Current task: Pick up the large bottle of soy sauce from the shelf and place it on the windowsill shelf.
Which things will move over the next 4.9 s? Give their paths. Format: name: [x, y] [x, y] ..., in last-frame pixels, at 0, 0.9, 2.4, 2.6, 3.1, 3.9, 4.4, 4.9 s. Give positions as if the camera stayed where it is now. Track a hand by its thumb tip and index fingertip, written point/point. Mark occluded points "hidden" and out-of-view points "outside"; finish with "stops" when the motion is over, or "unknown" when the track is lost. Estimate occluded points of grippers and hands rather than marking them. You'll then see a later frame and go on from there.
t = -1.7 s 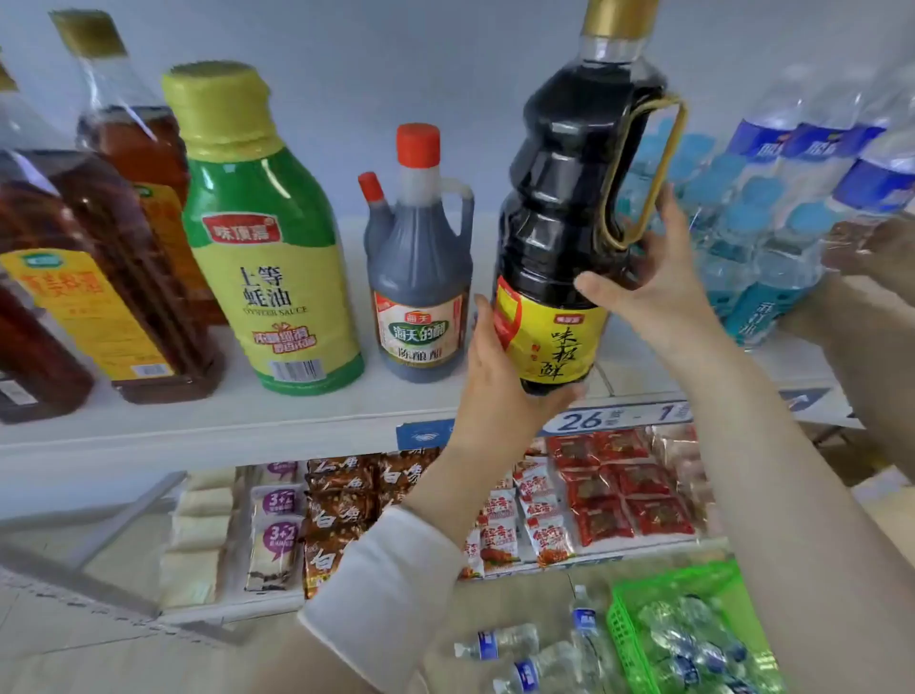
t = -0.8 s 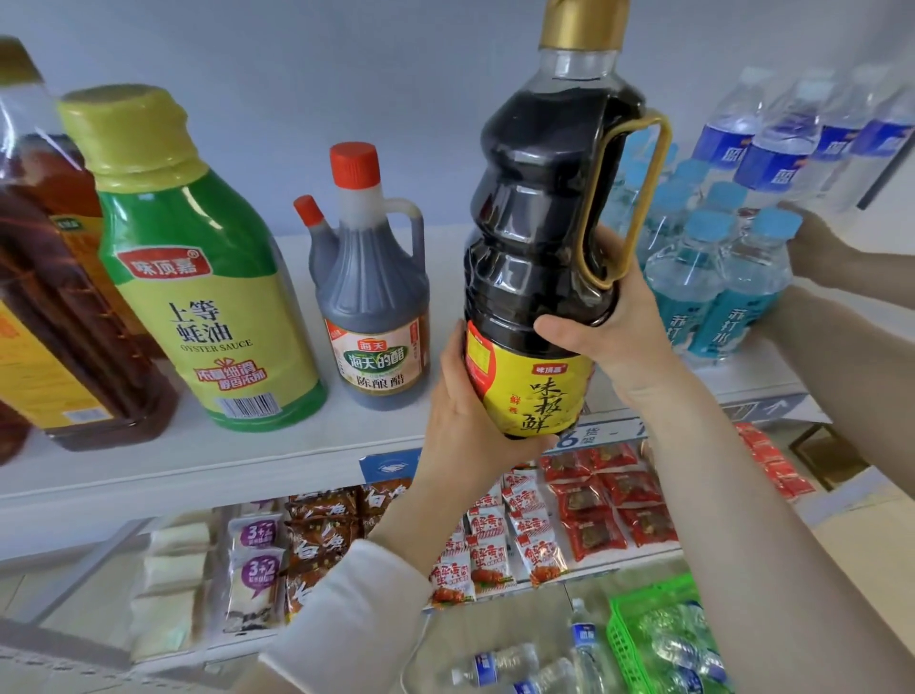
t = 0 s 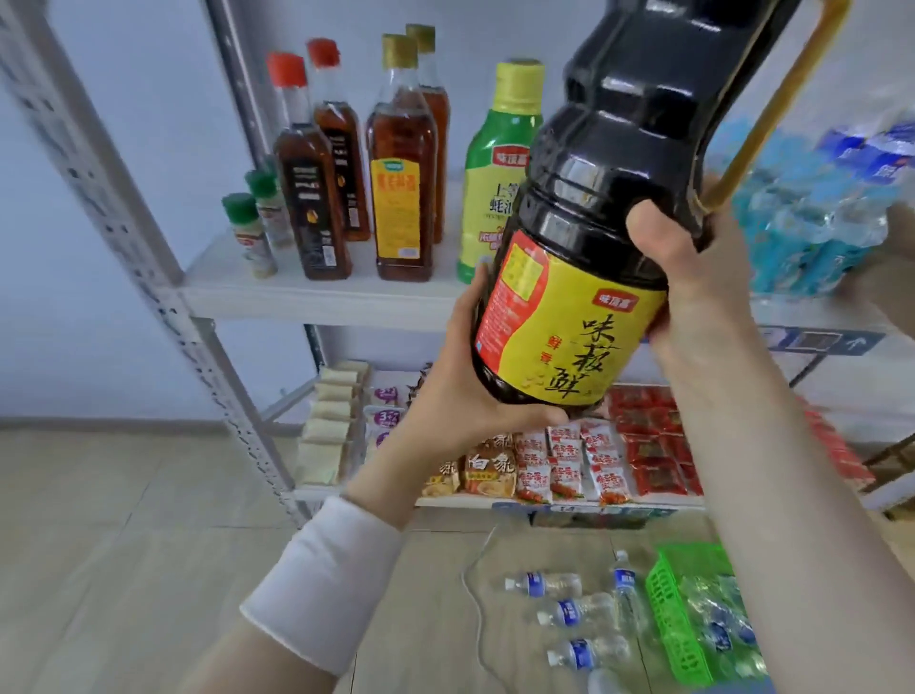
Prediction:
large dark soy sauce bottle with gold cap: [618, 165] outside hidden hidden hidden hidden hidden hidden
left hand: [564, 411]/[484, 277] outside unknown
right hand: [606, 204]/[624, 159] outside unknown

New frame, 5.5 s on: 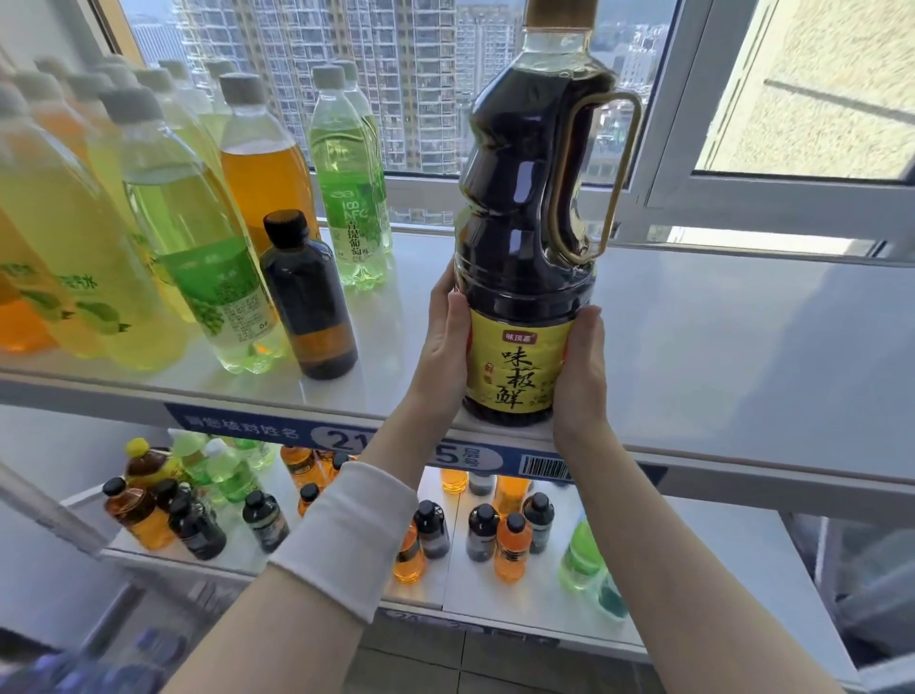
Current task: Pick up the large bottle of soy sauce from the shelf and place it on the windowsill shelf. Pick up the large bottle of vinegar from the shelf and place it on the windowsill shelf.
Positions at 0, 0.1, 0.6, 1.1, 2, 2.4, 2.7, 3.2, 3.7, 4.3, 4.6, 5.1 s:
left hand: [458, 288]/[469, 265] [459, 289]/[469, 263] [455, 347]/[462, 315] outside unknown
right hand: [578, 311]/[552, 297] [577, 311]/[553, 299] [590, 389]/[602, 357] outside unknown

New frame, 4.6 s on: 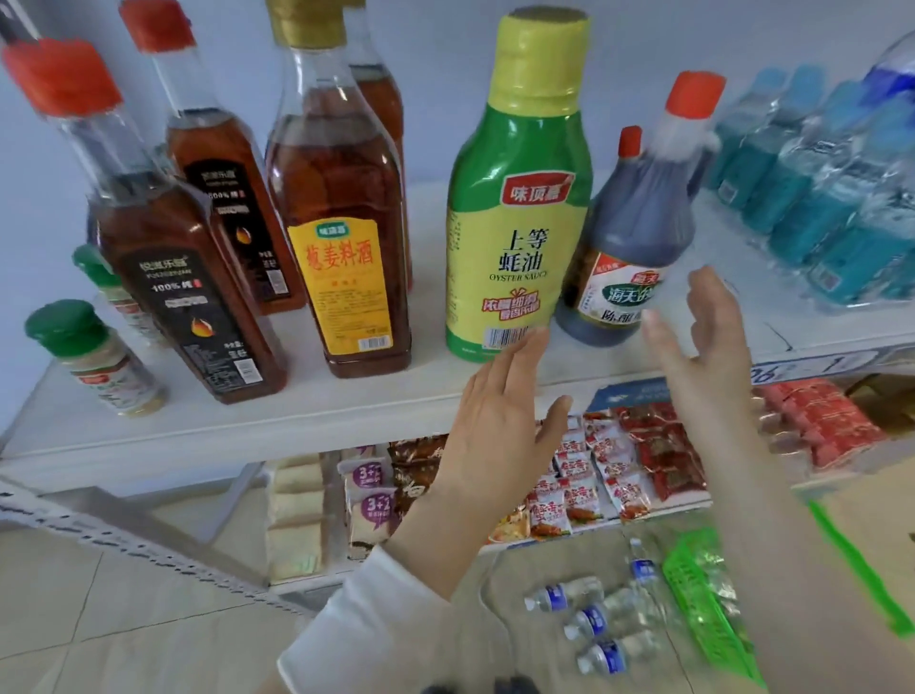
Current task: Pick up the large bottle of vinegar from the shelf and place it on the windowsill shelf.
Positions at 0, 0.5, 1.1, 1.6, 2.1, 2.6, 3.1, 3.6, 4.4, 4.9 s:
vinegar bottle with red caps: [636, 229] [614, 223] [653, 245] [288, 513] outside hidden hidden hidden hidden hidden
left hand: [566, 395]/[540, 333] [639, 353]/[570, 294] [694, 391]/[576, 309] outside/[266, 641] outside unknown
right hand: [639, 307]/[694, 269] [639, 271]/[618, 203] [732, 271]/[652, 231] outside/[229, 506] unknown

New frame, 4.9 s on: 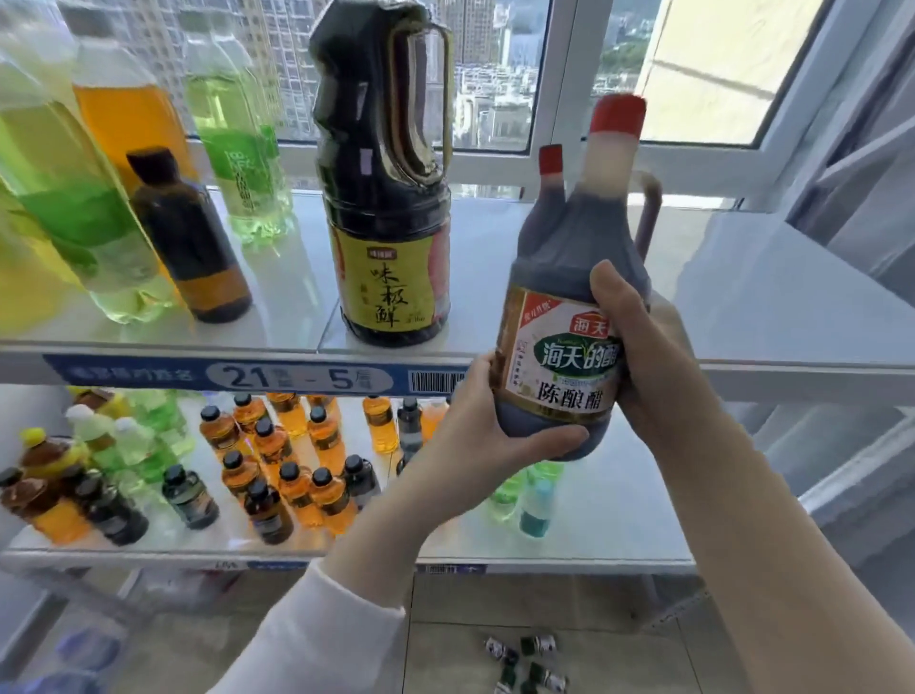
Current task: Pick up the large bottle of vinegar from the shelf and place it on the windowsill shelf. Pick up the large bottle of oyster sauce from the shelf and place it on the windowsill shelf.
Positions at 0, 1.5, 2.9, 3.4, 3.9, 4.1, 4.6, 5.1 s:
vinegar bottle with red caps: [576, 301] [498, 217] hidden hidden hidden hidden hidden hidden
left hand: [589, 436]/[535, 357] [484, 331]/[465, 281] outside unknown
right hand: [576, 273]/[557, 266] [495, 232]/[513, 194] outside unknown

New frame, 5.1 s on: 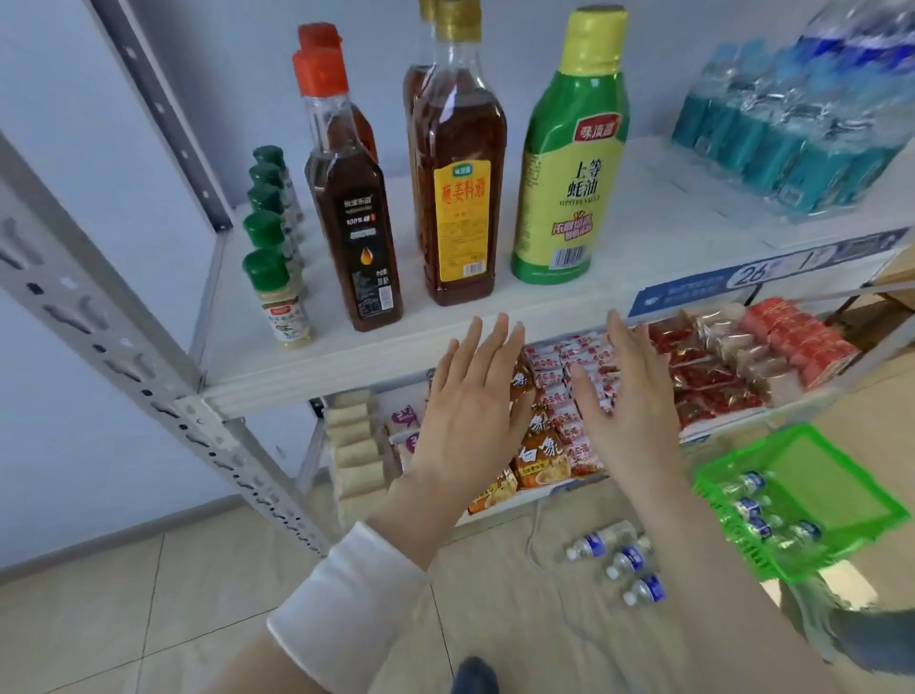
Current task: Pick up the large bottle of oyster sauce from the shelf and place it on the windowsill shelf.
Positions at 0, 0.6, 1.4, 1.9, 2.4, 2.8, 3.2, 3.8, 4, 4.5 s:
green oyster sauce bottle with yellow cap: [569, 160] [569, 160] [583, 139] [435, 261] outside outside outside hidden hidden hidden
left hand: [528, 385]/[515, 327] [595, 258]/[526, 210] [619, 264]/[537, 220] [570, 385]/[431, 362] outside outside outside unknown
right hand: [569, 362]/[608, 312] [605, 170]/[631, 134] [627, 99]/[584, 96] [480, 195]/[427, 187] unknown

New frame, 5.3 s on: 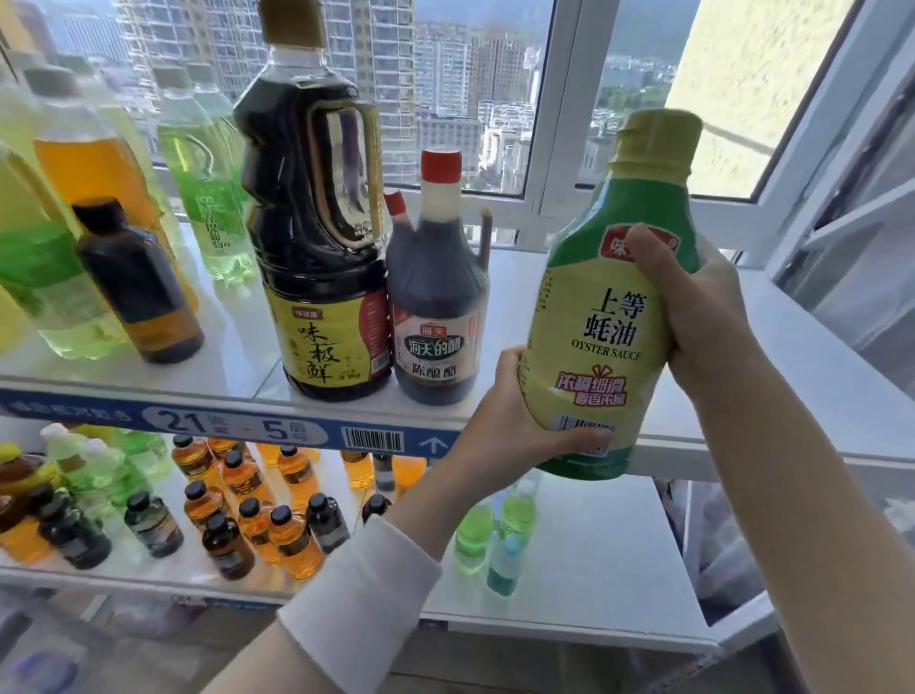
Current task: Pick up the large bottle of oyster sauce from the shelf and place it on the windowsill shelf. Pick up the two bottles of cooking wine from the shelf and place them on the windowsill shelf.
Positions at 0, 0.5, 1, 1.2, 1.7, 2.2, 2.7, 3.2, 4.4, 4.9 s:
green oyster sauce bottle with yellow cap: [610, 301] [582, 279] [549, 265] [548, 259] [547, 273] [547, 273] [547, 273] hidden hidden hidden
left hand: [607, 437]/[552, 359] [596, 399]/[540, 327] [513, 408]/[496, 366] [508, 414]/[489, 368] [515, 411]/[491, 360] [546, 469]/[533, 423] outside unknown
right hand: [631, 237]/[623, 227] [604, 234]/[618, 207] [563, 242]/[588, 207] [556, 239]/[578, 208] [618, 322]/[562, 321] [659, 441]/[647, 398] outside unknown

